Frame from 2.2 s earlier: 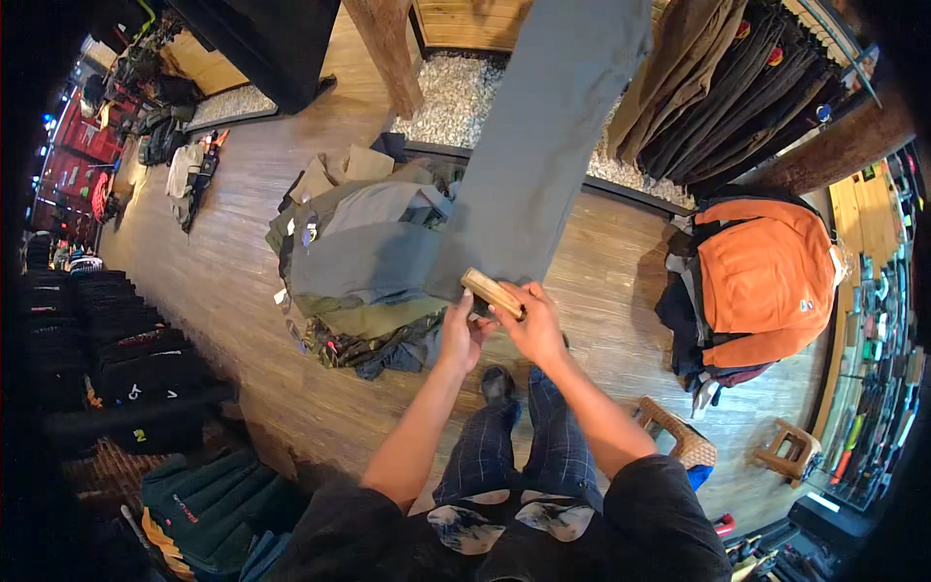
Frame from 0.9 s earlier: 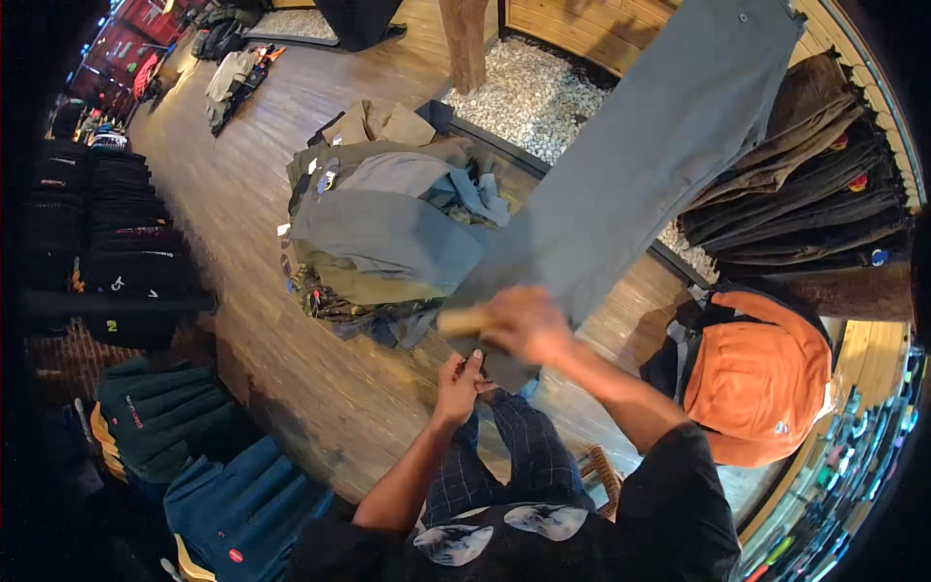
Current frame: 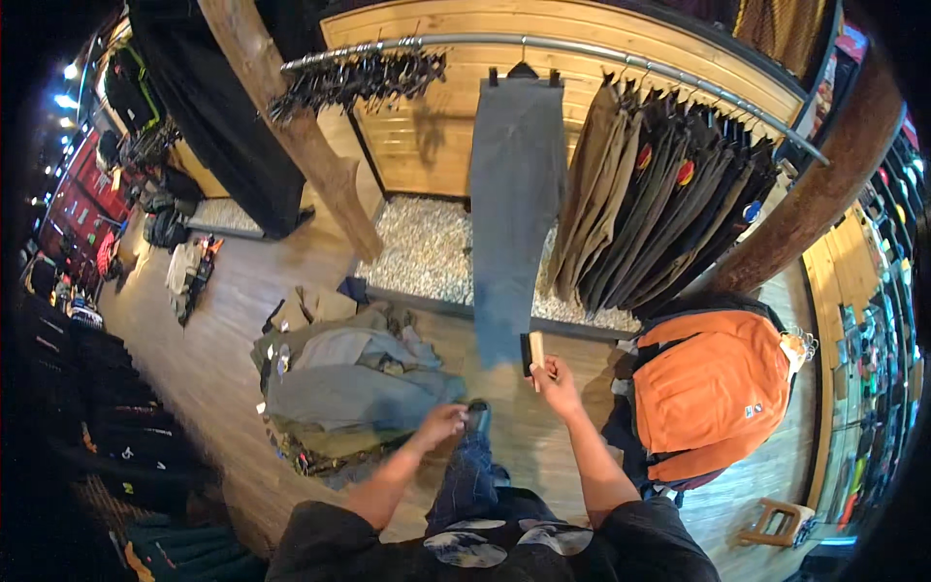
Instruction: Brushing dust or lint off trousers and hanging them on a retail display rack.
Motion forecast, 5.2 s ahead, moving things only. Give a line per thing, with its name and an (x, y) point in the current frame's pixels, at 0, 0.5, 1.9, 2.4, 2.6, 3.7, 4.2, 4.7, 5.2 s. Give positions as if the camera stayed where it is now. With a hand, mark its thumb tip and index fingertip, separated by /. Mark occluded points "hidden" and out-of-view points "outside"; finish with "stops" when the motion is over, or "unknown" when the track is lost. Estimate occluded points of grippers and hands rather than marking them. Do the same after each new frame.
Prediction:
gray trousers on a hanger: (516, 196) (516, 196) (528, 155) (550, 183) (562, 193) (603, 184) stops
wooden clothes brush: (534, 354) (566, 109) (557, 56) (595, 65) (610, 66) (694, 488) (631, 568) (635, 571) (662, 567)
left hand: (461, 416)/(466, 410) (487, 167)/(480, 153) (510, 90)/(506, 79) (569, 88)/(566, 83) (582, 91)/(580, 84) (665, 418)/(667, 418) (635, 501)/(636, 499) (642, 535)/(642, 534) (646, 451)/(651, 451)
right hand: (533, 367)/(538, 361) (546, 127)/(551, 134) (547, 84)/(537, 89) (581, 89)/(580, 92) (595, 88)/(594, 93) (667, 472)/(664, 473) (620, 552)/(618, 568) (621, 562)/(625, 575) (659, 518)/(662, 518)

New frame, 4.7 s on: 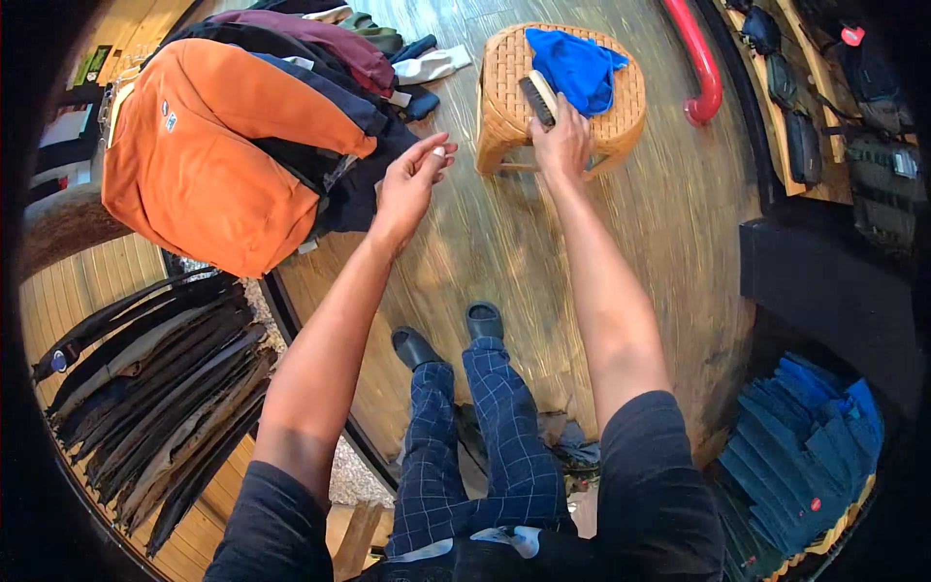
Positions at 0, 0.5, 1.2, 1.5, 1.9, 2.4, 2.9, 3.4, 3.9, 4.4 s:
wooden clothes brush: (540, 99) (456, 108) hidden hidden hidden hidden hidden hidden hidden hidden
black clip hanger: hidden hidden hidden hidden outside (238, 580) outside outside (475, 570) (478, 564)
left hand: (438, 150)/(444, 137) (260, 322)/(262, 298) (300, 564)/(295, 555) (335, 581)/(330, 574) outside/(331, 578) (324, 578)/(324, 572) outside outside/(458, 579) (489, 579)/(490, 568) (494, 572)/(495, 561)
right hand: (534, 122)/(561, 97) (335, 209)/(340, 189) (217, 541)/(215, 537) outside outside outside/(236, 579) outside outside (464, 571)/(465, 563) (470, 565)/(470, 557)

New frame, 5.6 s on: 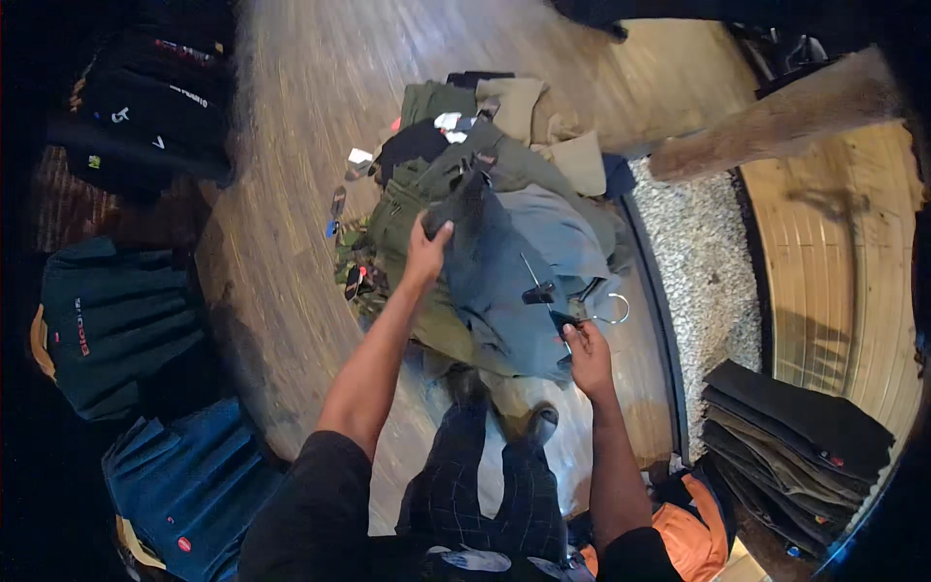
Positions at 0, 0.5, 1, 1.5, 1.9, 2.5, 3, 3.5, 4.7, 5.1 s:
black clip hanger: (563, 322) (748, 431) (850, 465) hidden (870, 466) hidden hidden hidden hidden (826, 546)
gray trousers with blue tag: (495, 269) (663, 410) (776, 468) (798, 459) (806, 437) (799, 478) (787, 513) (785, 522) (776, 517) (769, 522)
left hand: (450, 225)/(439, 213) (711, 407)/(722, 366) (818, 485)/(835, 460) (861, 438)/(857, 424) (866, 456)/(867, 438) (854, 497)/(859, 485) unknown
right hand: (567, 329)/(563, 329) (751, 436)/(766, 420) (841, 480)/(843, 467) unknown

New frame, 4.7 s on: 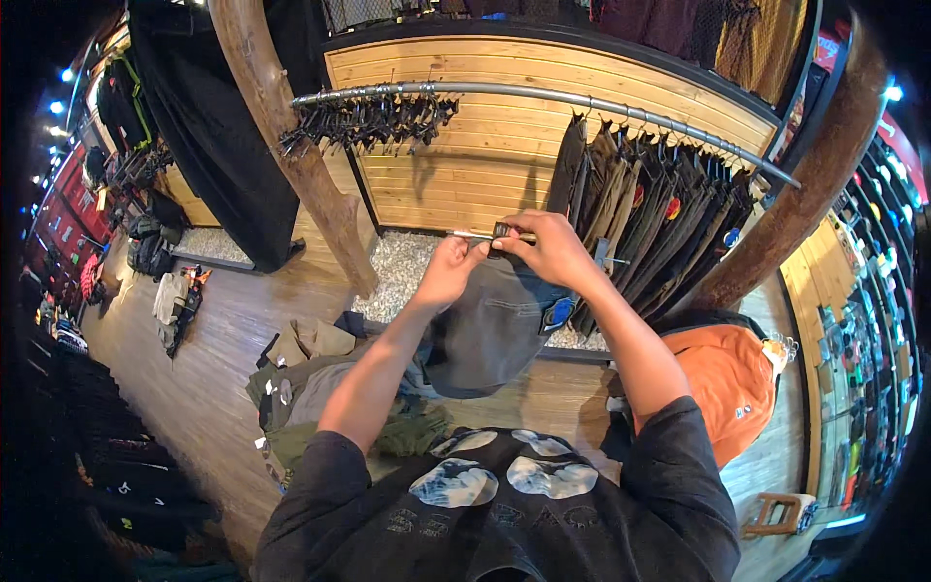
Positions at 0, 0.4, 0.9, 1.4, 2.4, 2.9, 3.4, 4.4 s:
black clip hanger: (545, 244) (529, 251) (517, 244) (507, 243) (501, 230) (490, 234) (484, 247) (487, 242)
left hand: (488, 243)/(493, 236) (487, 260)/(489, 250) (465, 248)/(472, 241) (461, 255)/(461, 238) (451, 241)/(455, 231) (442, 246)/(446, 236) (473, 237)/(454, 205) (529, 241)/(533, 221)
right hand: (502, 245)/(509, 227) (525, 245)/(529, 219) (575, 270)/(576, 237) (570, 255)/(567, 236) (558, 251)/(556, 239) (549, 252)/(547, 240) (530, 254)/(528, 245) (534, 260)/(533, 255)

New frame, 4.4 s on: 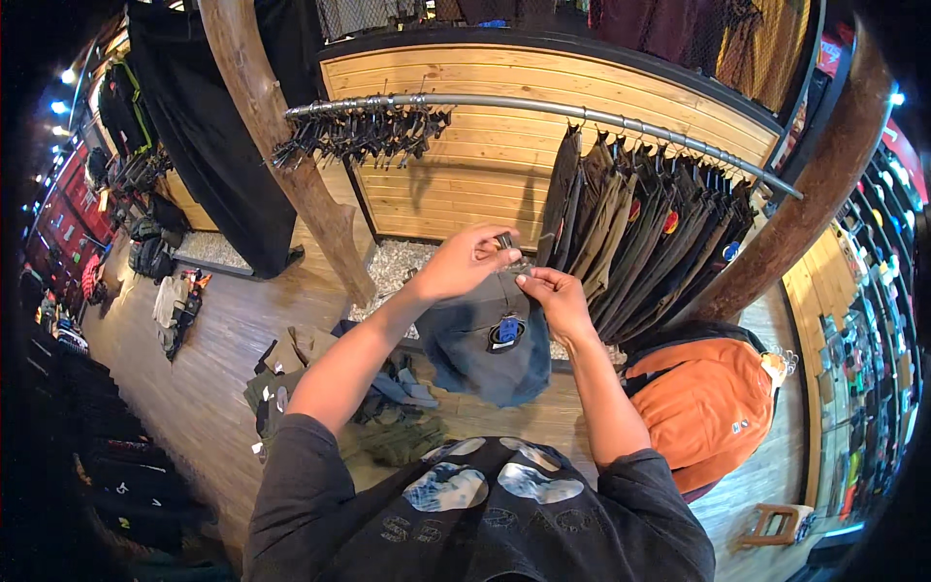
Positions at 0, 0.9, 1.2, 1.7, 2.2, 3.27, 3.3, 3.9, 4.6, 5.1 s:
black clip hanger: (473, 262) (470, 266) (471, 265) (468, 264) (473, 269) (470, 233) (473, 234) (476, 214) (515, 159) (522, 165)
gray trousers with blue tag: (483, 338) (489, 333) (495, 332) (493, 332) (478, 324) (449, 316) (452, 316) (454, 274) (510, 203) (514, 197)
left hand: (515, 262)/(520, 241) (502, 251)/(504, 242) (504, 251)/(509, 242) (508, 253)/(513, 241) (463, 277)/(459, 273) (452, 239)/(452, 227) (454, 240)/(454, 228) (457, 189)/(454, 172) (502, 133)/(494, 115) (495, 152)/(507, 137)
right hand: (521, 280)/(521, 274) (517, 279)/(520, 274) (523, 273)/(522, 269) (522, 267)/(521, 263) (534, 262)/(536, 262) (547, 245)/(572, 223) (536, 248)/(559, 224) (501, 223)/(509, 212) (534, 166)/(542, 163) (526, 168)/(535, 165)

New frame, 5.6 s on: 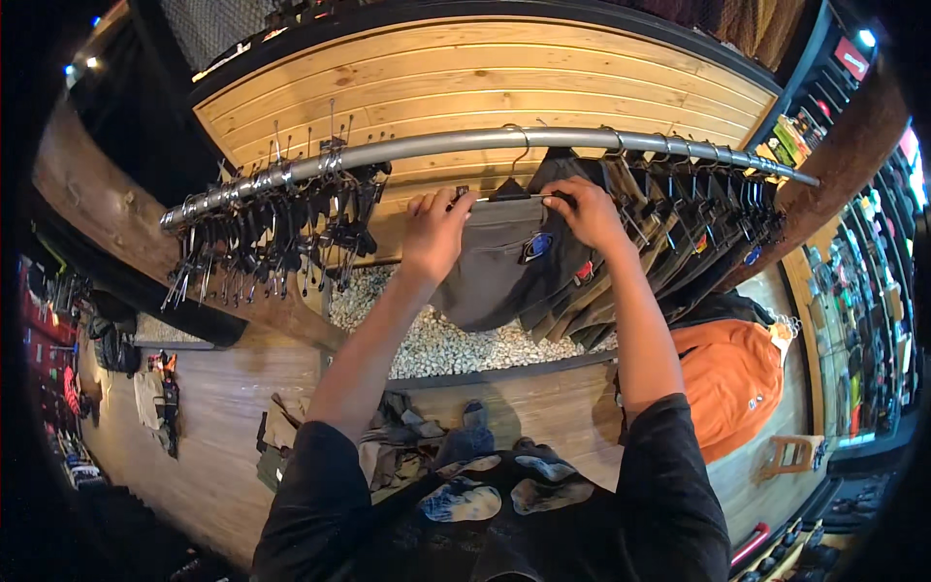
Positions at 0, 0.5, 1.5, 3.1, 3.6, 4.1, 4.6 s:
wooden clothes brush: hidden hidden hidden (702, 561) (691, 550) (681, 555) (682, 566)
black clip hanger: (509, 189) (483, 185) (485, 151) hidden hidden hidden hidden
gray trousers with blue tag: (492, 262) (499, 270) (537, 337) (704, 520) (718, 521) stops
left hand: (466, 219)/(470, 198) (448, 277)/(430, 246) (461, 387)/(454, 380) (609, 461)/(600, 446) (672, 535)/(676, 526) (658, 526)/(660, 521) (681, 532)/(682, 524)
right hand: (550, 201)/(549, 193) (549, 222)/(554, 204) (546, 378)/(549, 362) (686, 514)/(692, 508) (677, 547)/(682, 550) (665, 555)/(667, 552) (672, 562)/(670, 568)

